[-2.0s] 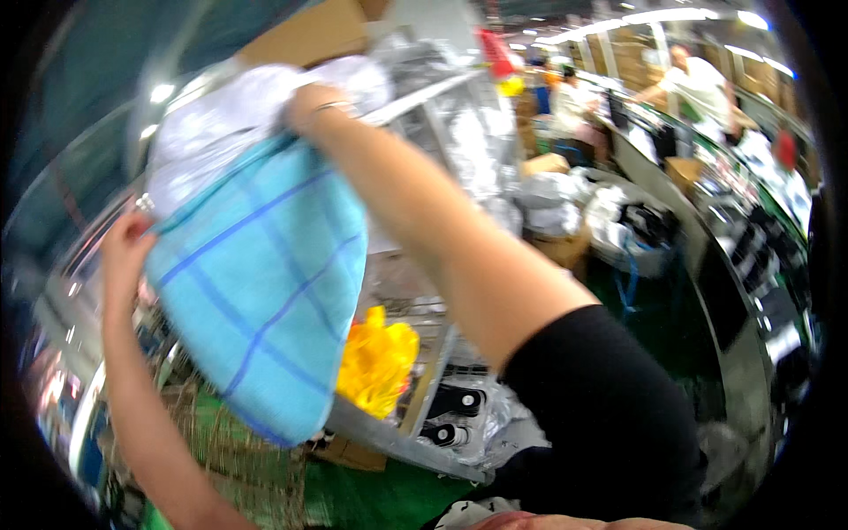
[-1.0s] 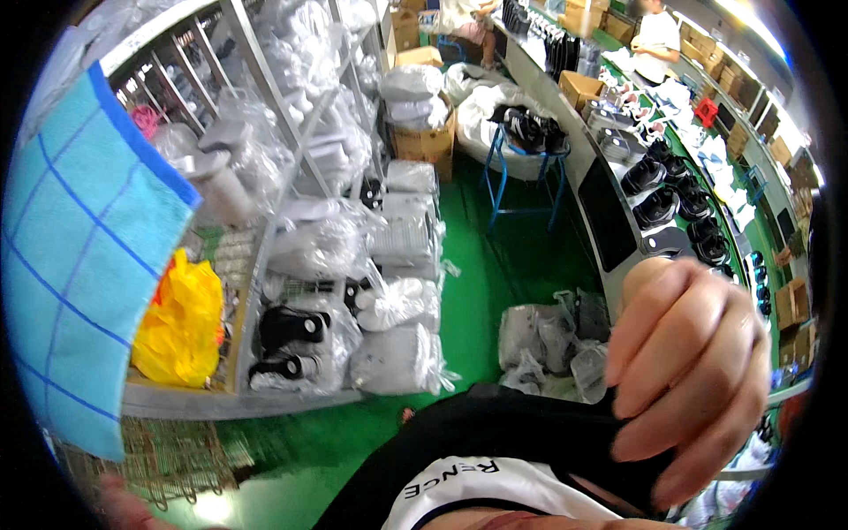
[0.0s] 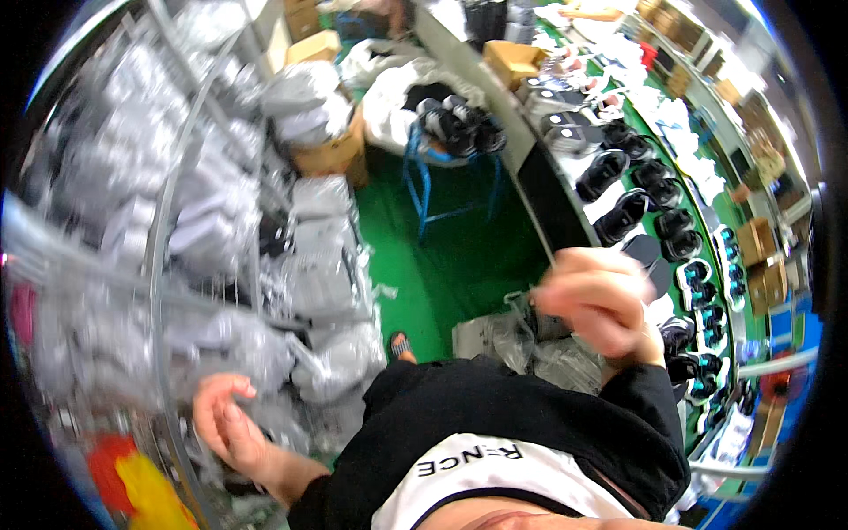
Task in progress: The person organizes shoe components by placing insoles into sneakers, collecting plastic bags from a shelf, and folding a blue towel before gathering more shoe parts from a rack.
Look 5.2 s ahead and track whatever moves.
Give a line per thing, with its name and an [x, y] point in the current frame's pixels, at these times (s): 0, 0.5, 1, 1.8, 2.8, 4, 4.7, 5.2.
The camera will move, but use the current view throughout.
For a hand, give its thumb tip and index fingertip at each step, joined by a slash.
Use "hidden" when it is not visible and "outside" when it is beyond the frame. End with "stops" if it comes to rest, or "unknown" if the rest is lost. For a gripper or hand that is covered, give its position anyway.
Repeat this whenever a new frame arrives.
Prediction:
left hand: [228, 415]/[226, 391] [329, 111]/[335, 83] outside [189, 84]/[188, 80] [203, 62]/[199, 61] [203, 60]/[194, 53] [192, 24]/[178, 25] [198, 39]/[180, 32]
right hand: [561, 318]/[547, 305] [455, 199]/[442, 189] [438, 119]/[426, 117] [322, 101]/[315, 105] [295, 61]/[294, 67] [187, 55]/[179, 49] [188, 15]/[184, 18] [189, 14]/[185, 16]

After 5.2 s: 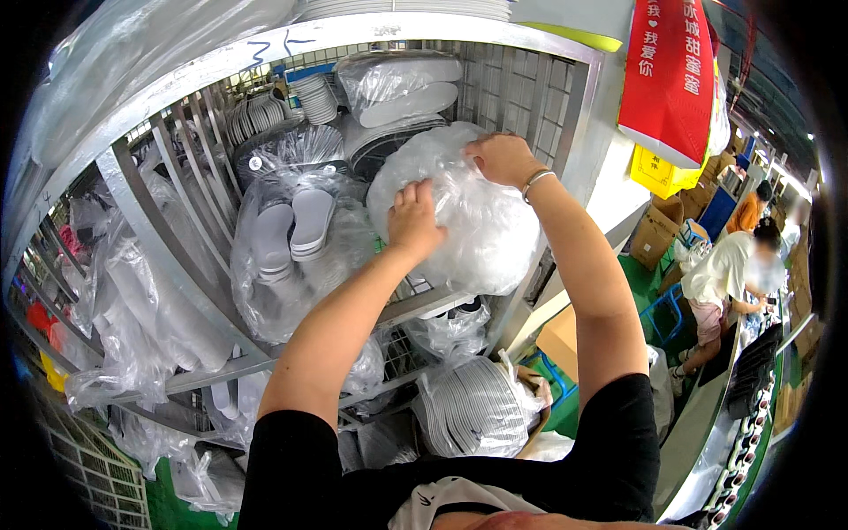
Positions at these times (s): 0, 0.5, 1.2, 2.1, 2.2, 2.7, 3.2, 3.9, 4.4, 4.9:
empty clear plastic bag: hidden hidden [530, 172] [597, 150] [595, 165] [521, 248] [325, 378] [167, 501] outside outside
round bundle of clear plastic bags: [460, 212] [459, 218] [464, 211] [463, 194] [467, 203] [439, 200] [439, 200] [439, 200] [439, 200] hidden
left hand: [442, 228]/[428, 182] [454, 212]/[429, 150] [426, 178]/[418, 137] [448, 170]/[428, 120] [468, 183]/[450, 130] [480, 264]/[479, 234] [228, 388]/[222, 366] outside/[153, 529] outside outside
right hand: [479, 159]/[474, 152] [475, 167]/[476, 163] [554, 127]/[554, 120] [647, 185]/[638, 166] [646, 192]/[639, 175] [558, 280]/[564, 271] [510, 377]/[487, 310] [187, 443]/[177, 440] [279, 476]/[279, 476] [212, 476]/[211, 479]

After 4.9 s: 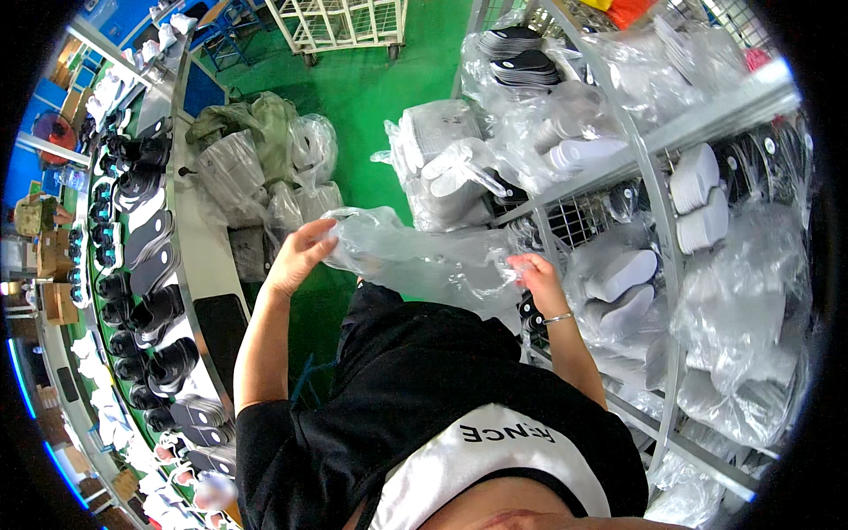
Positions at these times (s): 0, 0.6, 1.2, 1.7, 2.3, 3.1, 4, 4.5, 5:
empty clear plastic bag: [424, 262] [326, 145] [377, 64] [421, 24] [434, 37] [447, 39] stops
left hand: [330, 243]/[329, 221] [250, 153]/[252, 153] [338, 27]/[343, 34] outside [449, 17]/[453, 18] [489, 34]/[488, 42] [481, 39]/[483, 43] [480, 43]/[483, 45] [481, 36]/[482, 43]
right hand: [521, 267]/[513, 261] [411, 123]/[407, 116] [454, 68]/[453, 70] [455, 68]/[448, 67] [429, 63]/[434, 67] [480, 61]/[490, 66] [474, 46]/[479, 50] [487, 40]/[481, 50] [487, 46]/[487, 51]

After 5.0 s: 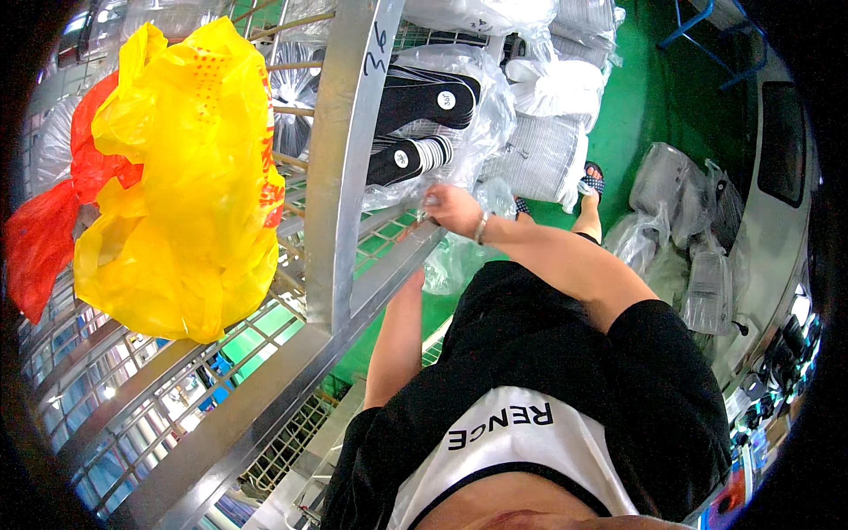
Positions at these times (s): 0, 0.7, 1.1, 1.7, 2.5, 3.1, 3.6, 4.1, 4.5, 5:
empty clear plastic bag: [457, 254] [463, 274] [461, 243] [450, 235] [443, 232] stops
left hand: [413, 234]/[415, 226] [468, 226]/[466, 195] [451, 194]/[446, 184] [440, 183]/[438, 182] [437, 189]/[421, 177] [440, 185]/[431, 183] [433, 189]/[427, 182] [433, 189]/[423, 180] [423, 172]/[415, 165] [438, 176]/[439, 178]
right hand: [424, 209]/[426, 204] [442, 207]/[440, 195] [447, 179]/[457, 161] [413, 192]/[413, 148] [434, 168]/[431, 173] [442, 199]/[443, 208] [450, 204]/[441, 178] [445, 201]/[457, 194] [462, 210]/[474, 210] [434, 196]/[442, 200]

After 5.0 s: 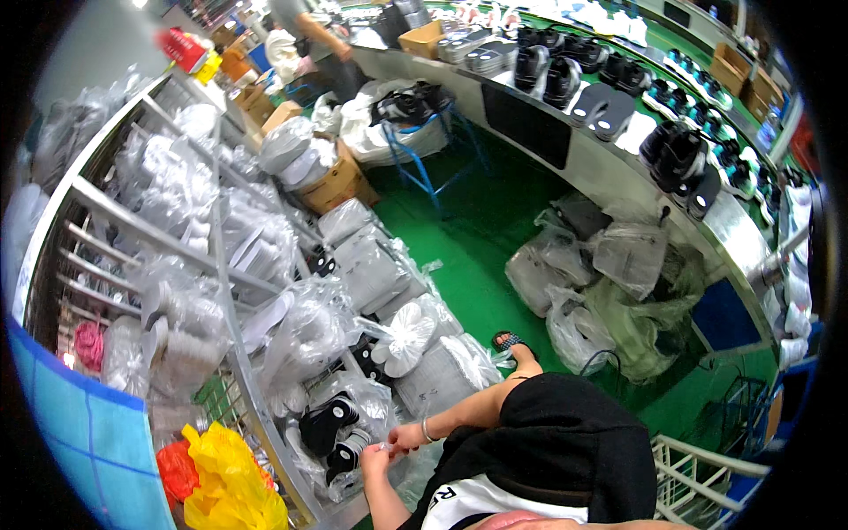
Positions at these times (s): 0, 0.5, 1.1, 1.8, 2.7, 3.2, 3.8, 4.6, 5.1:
empty clear plastic bag: [416, 472] [400, 469] [395, 470] [404, 470] [426, 461] [431, 459] [433, 458] [443, 461] [448, 461]
left hand: [388, 446]/[390, 446] [380, 444]/[378, 438] [381, 446]/[380, 448] [386, 441]/[382, 446] [391, 438]/[392, 441] [395, 437]/[398, 440] [394, 442]/[392, 438] [477, 471]/[478, 472] [480, 473]/[481, 475]
right hand: [388, 457]/[397, 455] [379, 446]/[381, 444] [377, 447]/[380, 448] [389, 446]/[388, 441] [402, 439]/[403, 438] [412, 437]/[413, 435] [412, 437]/[413, 435] [467, 460]/[458, 457] [472, 454]/[471, 453]

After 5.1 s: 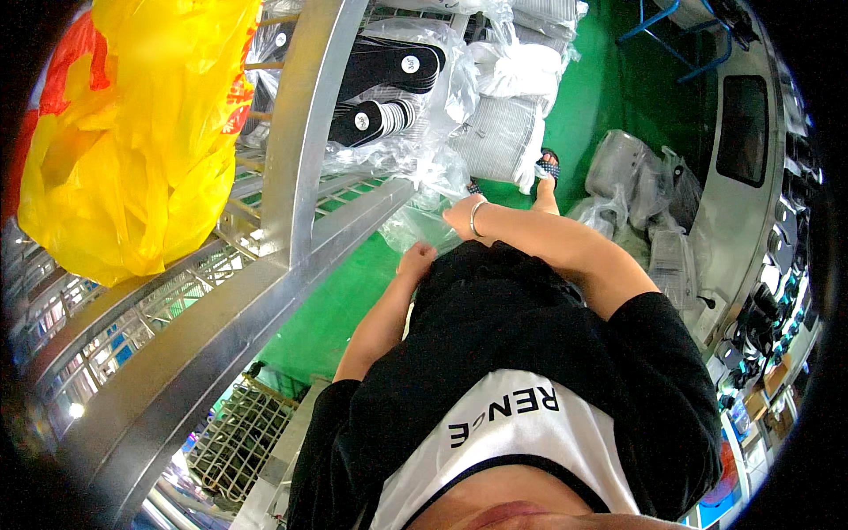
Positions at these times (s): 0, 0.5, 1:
empty clear plastic bag: [424, 212] [456, 179] hidden
left hand: [433, 250]/[428, 249] [463, 226]/[454, 224] [507, 148]/[504, 151]
right hand: [463, 237]/[461, 233] [450, 252]/[446, 238] [653, 162]/[646, 156]

